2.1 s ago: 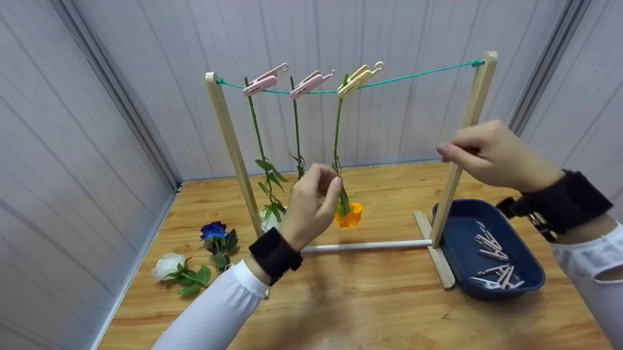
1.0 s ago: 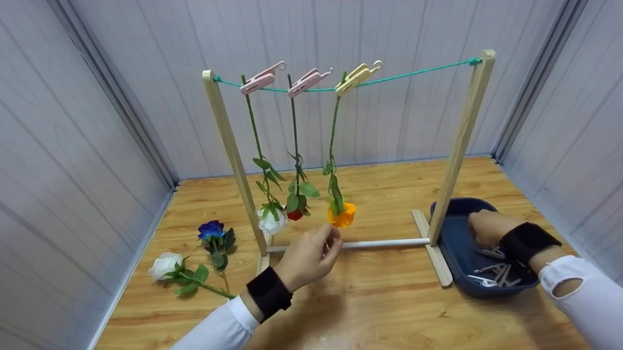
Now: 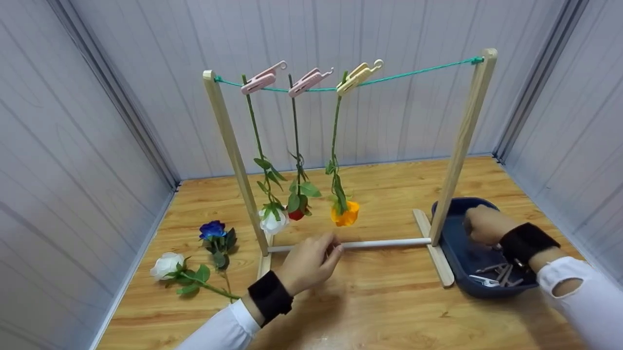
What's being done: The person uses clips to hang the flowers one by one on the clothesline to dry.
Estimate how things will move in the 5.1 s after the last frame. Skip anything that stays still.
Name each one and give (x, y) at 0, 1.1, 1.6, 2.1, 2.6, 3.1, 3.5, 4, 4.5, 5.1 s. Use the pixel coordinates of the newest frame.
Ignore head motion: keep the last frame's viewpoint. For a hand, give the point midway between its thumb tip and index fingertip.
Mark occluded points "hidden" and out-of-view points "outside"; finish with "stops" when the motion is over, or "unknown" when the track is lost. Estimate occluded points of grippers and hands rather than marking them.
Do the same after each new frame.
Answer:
pale beige clip: hidden (419, 217) (387, 228) (377, 232) (374, 243) (370, 255) (370, 249) (376, 251) (377, 253) (381, 256)
left hand: (339, 246) (361, 231) (378, 234) (372, 237) (364, 249) (364, 258) (345, 253) (283, 252) (239, 262) (230, 283)
right hand: (470, 234) (423, 221) (393, 230) (390, 234) (369, 243) (372, 256) (377, 254) (382, 256) (384, 258) (386, 260)

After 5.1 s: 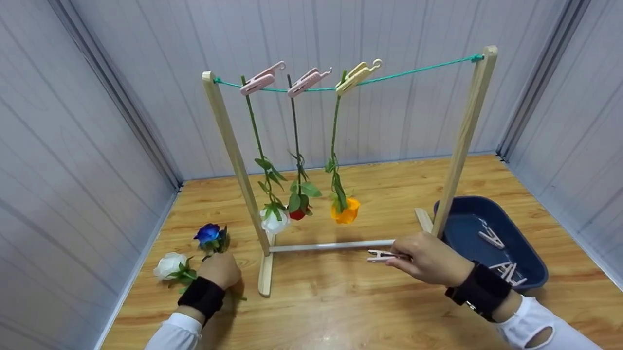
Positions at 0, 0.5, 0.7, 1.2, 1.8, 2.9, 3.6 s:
blue rose: (213, 242) (213, 242) (212, 242) (218, 234) (244, 213) (242, 238) hidden
left hand: (232, 283) (227, 282) (227, 278) (230, 265) (227, 233) (235, 210) unknown

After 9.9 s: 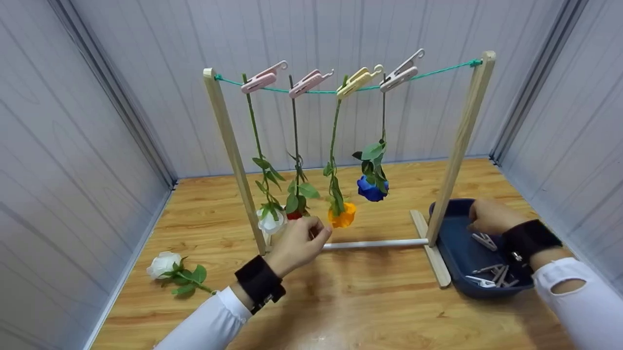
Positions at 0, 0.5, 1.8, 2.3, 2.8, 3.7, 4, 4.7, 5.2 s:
pale beige clip: (485, 240) hidden hidden (441, 225) (403, 231) (371, 243) (371, 250) (370, 263) (366, 262)
left hand: (324, 233) (328, 246) (329, 253) (335, 252) (354, 242) (364, 251) (361, 259) (365, 263) (356, 264)
right hand: (469, 228) (469, 227) (466, 223) (440, 224) (404, 236) (374, 250) (376, 244) (369, 263) (373, 266)

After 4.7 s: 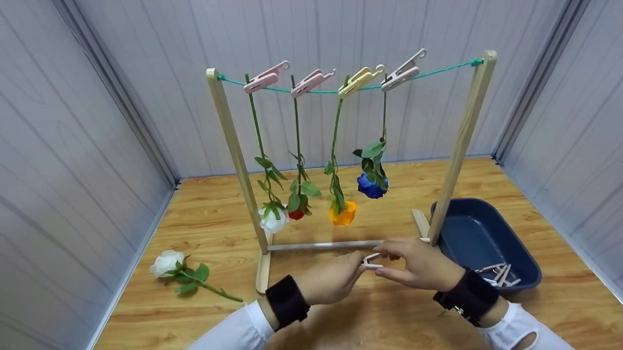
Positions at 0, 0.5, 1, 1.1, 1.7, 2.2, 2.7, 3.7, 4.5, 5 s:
white rose: (183, 272) (183, 272) (183, 272) (183, 272) (183, 272) (183, 272) (180, 272) (195, 277) (255, 264) (306, 275)
pale beige clip: (372, 262) (368, 261) (374, 262) (374, 262) (376, 262) (376, 263) (376, 262) (378, 263) (386, 246) (405, 212)
left hand: (366, 261) (357, 263) (309, 261) (302, 261) (243, 281) (227, 292) (221, 292) (254, 266) (305, 240) (338, 223)
right hand: (371, 262) (375, 265) (380, 266) (381, 266) (381, 266) (382, 266) (382, 266) (384, 266) (395, 250) (416, 219)

